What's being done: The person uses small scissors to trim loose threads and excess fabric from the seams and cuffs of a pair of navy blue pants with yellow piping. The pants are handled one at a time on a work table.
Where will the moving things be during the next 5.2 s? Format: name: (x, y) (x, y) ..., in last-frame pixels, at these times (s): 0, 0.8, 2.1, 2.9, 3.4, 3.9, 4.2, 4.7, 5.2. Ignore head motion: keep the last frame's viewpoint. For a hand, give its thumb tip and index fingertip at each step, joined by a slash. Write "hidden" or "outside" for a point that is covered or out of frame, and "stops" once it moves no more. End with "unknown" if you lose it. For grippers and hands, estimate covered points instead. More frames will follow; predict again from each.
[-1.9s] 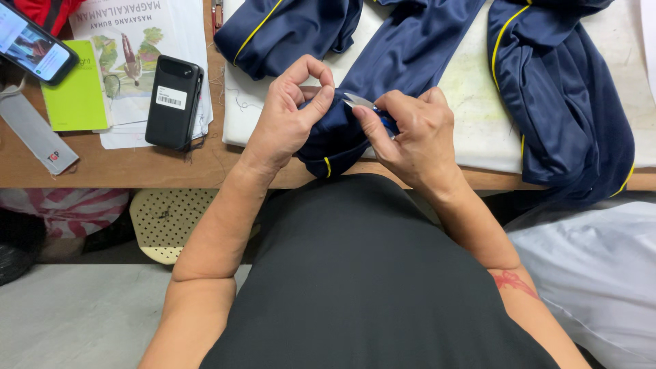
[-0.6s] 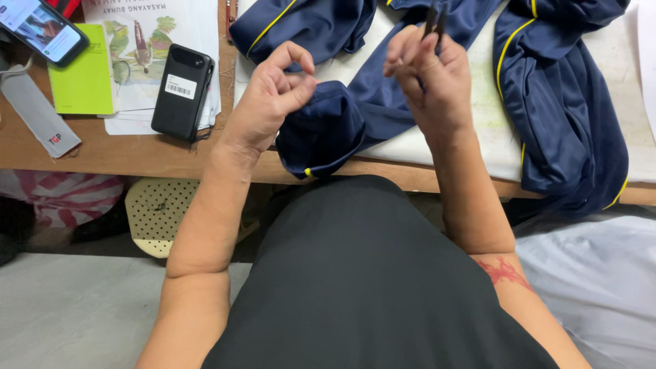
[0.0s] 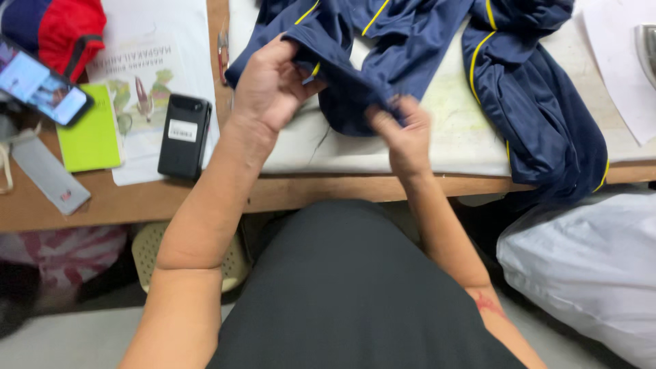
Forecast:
small blue-handled thread snips: (397, 109) (438, 81) (368, 106) outside (378, 48) (374, 118) (373, 153) (357, 133) (384, 82)
navy pants with yellow piping: (466, 56) (488, 48) (489, 1) outside outside (491, 28) (472, 61) (514, 35) (514, 35)
navy pants with yellow piping: (277, 26) (277, 26) (277, 26) outside outside (296, 33) (297, 73) (322, 51) (309, 46)
left hand: (305, 47)/(310, 45) (369, 122)/(378, 108) (299, 107)/(300, 71) (334, 118)/(357, 103) outside (323, 70)/(303, 58) (304, 111)/(303, 110) (336, 126)/(325, 127) (338, 157)/(327, 132)
right hand: (370, 111)/(378, 108) (419, 81)/(411, 85) (356, 110)/(356, 77) outside outside unknown

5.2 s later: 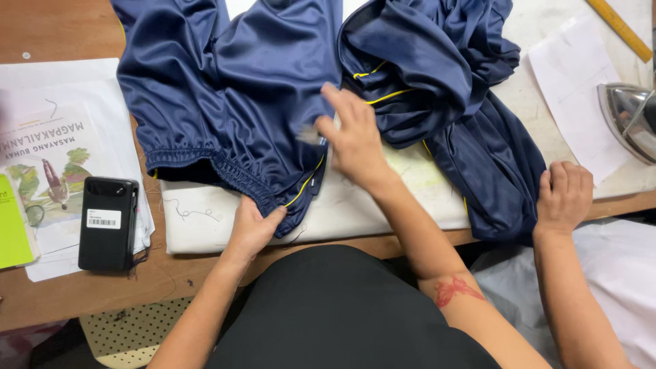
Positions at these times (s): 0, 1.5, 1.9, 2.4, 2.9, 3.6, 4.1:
small blue-handled thread snips: (320, 133) (350, 50) (359, 82) (369, 121) (366, 149) (302, 138) (290, 165)
navy pants with yellow piping: (241, 92) (261, 83) (218, 130) (218, 147) (222, 152) (191, 120) (190, 123)
left hand: (284, 208)/(271, 179) (309, 144)/(325, 133) (260, 135)/(263, 119) (287, 164)/(290, 146) (279, 147)/(295, 146) (289, 154)/(285, 146) (262, 137)/(260, 137)
right hand: (333, 139)/(320, 123) (365, 54)/(348, 15) (305, 137)/(301, 131) (351, 138)/(348, 146) (335, 133)/(337, 138) (290, 142)/(291, 144) (290, 154)/(293, 150)

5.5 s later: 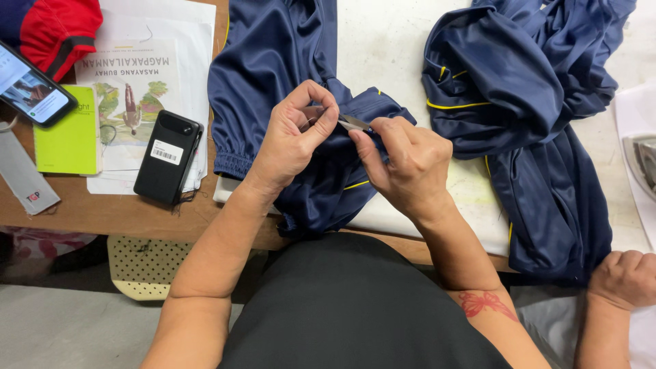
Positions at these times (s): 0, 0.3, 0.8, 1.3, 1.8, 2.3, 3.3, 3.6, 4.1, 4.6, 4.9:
small blue-handled thread snips: (361, 125) (363, 123) (368, 126) (398, 75) (355, 125) (373, 97) (383, 97) (394, 87) (421, 95) (462, 63) (398, 111)
navy pants with yellow piping: (292, 97) (293, 98) (291, 94) (297, 97) (301, 99) (302, 105) (299, 107) (298, 101) (301, 106) (308, 120) (303, 135)
left hand: (338, 109)/(333, 112) (338, 111)/(330, 116) (325, 117)/(318, 120) (314, 118)/(303, 120) (317, 117)/(303, 119) (297, 100)/(298, 105) (333, 126)/(317, 65) (338, 121)/(343, 113) (332, 127)/(351, 118) (313, 136)/(323, 125) (355, 133)/(359, 117)
right hand: (355, 130)/(373, 129) (362, 121)/(376, 127) (370, 124)/(380, 127) (366, 96)/(369, 97) (350, 127)/(365, 131) (351, 112)/(348, 111) (371, 109)/(373, 98) (378, 101)/(365, 105) (386, 96)/(380, 93) (450, 65)/(433, 85) (372, 113)/(378, 96)

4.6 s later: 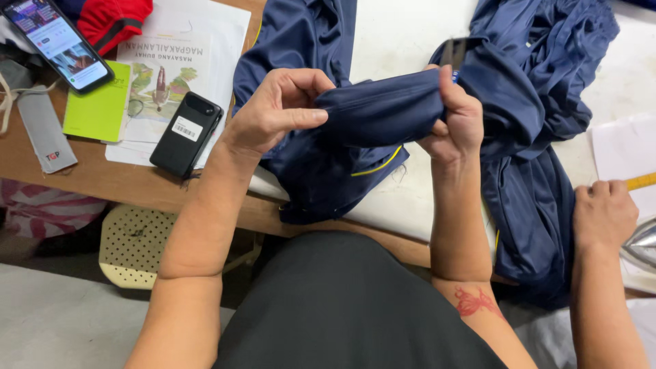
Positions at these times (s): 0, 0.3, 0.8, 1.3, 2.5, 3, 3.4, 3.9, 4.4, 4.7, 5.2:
small blue-handled thread snips: (452, 64) (397, 103) (466, 85) (402, 165) (417, 138) (413, 146) (417, 149) (413, 151) (446, 170) (411, 160) (401, 134)
navy pants with yellow piping: (318, 103) (312, 116) (328, 108) (330, 113) (318, 120) (316, 114) (332, 121) (325, 112) (319, 119) (312, 116) (315, 111)
left hand: (322, 114)/(332, 105) (360, 113)/(364, 100) (312, 119)/(310, 112) (303, 75)/(304, 44) (311, 123)/(323, 110) (374, 168)/(376, 153) (339, 83)/(340, 89) (353, 121)/(356, 130) (334, 150)/(334, 136) (336, 170)/(345, 121) (351, 168)/(355, 115)
right hand: (442, 65)/(428, 82) (375, 103)/(380, 88) (458, 92)/(446, 110) (412, 161)/(398, 154) (405, 146)/(397, 154) (401, 156)/(390, 159) (400, 159)/(392, 161) (398, 160)/(391, 164) (417, 162)/(416, 170) (396, 154)/(401, 148) (366, 126)/(369, 129)

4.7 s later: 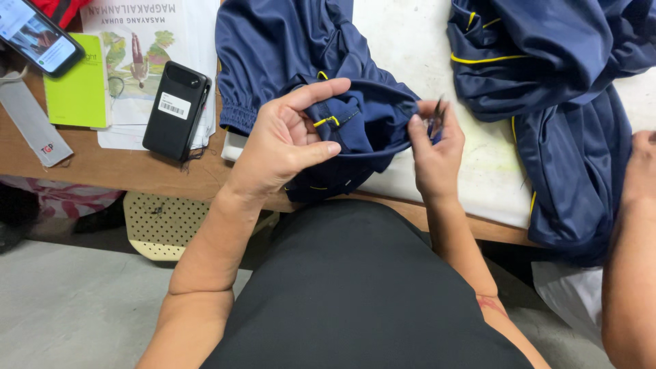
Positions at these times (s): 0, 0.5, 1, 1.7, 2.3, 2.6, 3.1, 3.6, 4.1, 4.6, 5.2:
small blue-handled thread snips: (436, 121) (419, 97) outside (524, 78) (457, 90) (424, 85) (371, 67) (344, 90) (363, 64) (397, 43) (371, 63)
navy pants with yellow piping: (308, 77) (306, 75) (318, 80) (316, 77) (318, 71) (323, 80) (325, 75) (326, 74) (320, 82) (331, 86) (338, 84)
left hand: (338, 148)/(347, 82) (356, 145)/(359, 75) (208, 35)/(203, 23) (207, 104)/(222, 92) (258, 59)/(255, 82) (274, 80)/(272, 73) (323, 100)/(320, 96) (293, 79)/(293, 87) (269, 149)/(276, 130) (294, 125)/(288, 118) (304, 100)/(302, 96)
right hand: (417, 113)/(424, 105) (373, 89)/(376, 92) outside (513, 89)/(525, 48) (410, 117)/(415, 112) (414, 82)/(418, 92) (371, 77)/(360, 70) (346, 97)/(356, 86) (362, 75)/(368, 75) (403, 46)/(393, 51) (374, 71)/(375, 68)

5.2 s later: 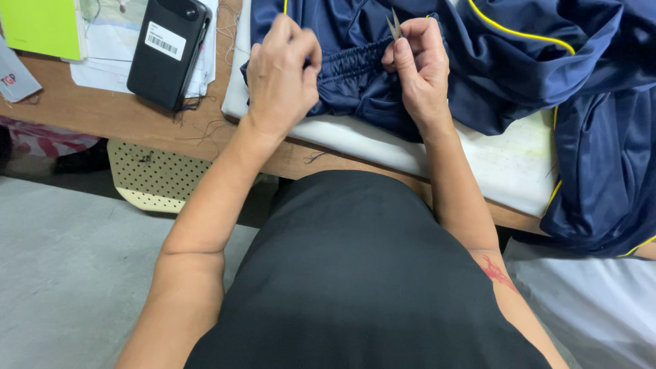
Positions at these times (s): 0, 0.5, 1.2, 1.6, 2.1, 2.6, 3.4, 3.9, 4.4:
small blue-handled thread snips: (396, 29) (357, 60) (344, 74) (373, 54) (385, 36) (346, 62) (412, 62) (395, 75) hidden
navy pants with yellow piping: (354, 51) (347, 50) (357, 40) (353, 42) (357, 46) (357, 40) (351, 46) (354, 46) (407, 49)
left hand: (314, 67)/(312, 62) (321, 71)/(317, 70) (323, 66)/(315, 66) (271, 125)/(261, 129) (329, 49)/(326, 49) (327, 35)/(320, 43) (357, 80)/(348, 34) (356, 103)/(339, 62) (204, 159)/(233, 113)
right hand: (397, 40)/(399, 36) (360, 69)/(368, 56) (343, 85)/(354, 78) (376, 59)/(381, 58) (387, 47)/(389, 47) (344, 75)/(358, 68) (395, 65)/(413, 54) (385, 66)/(376, 63) outside

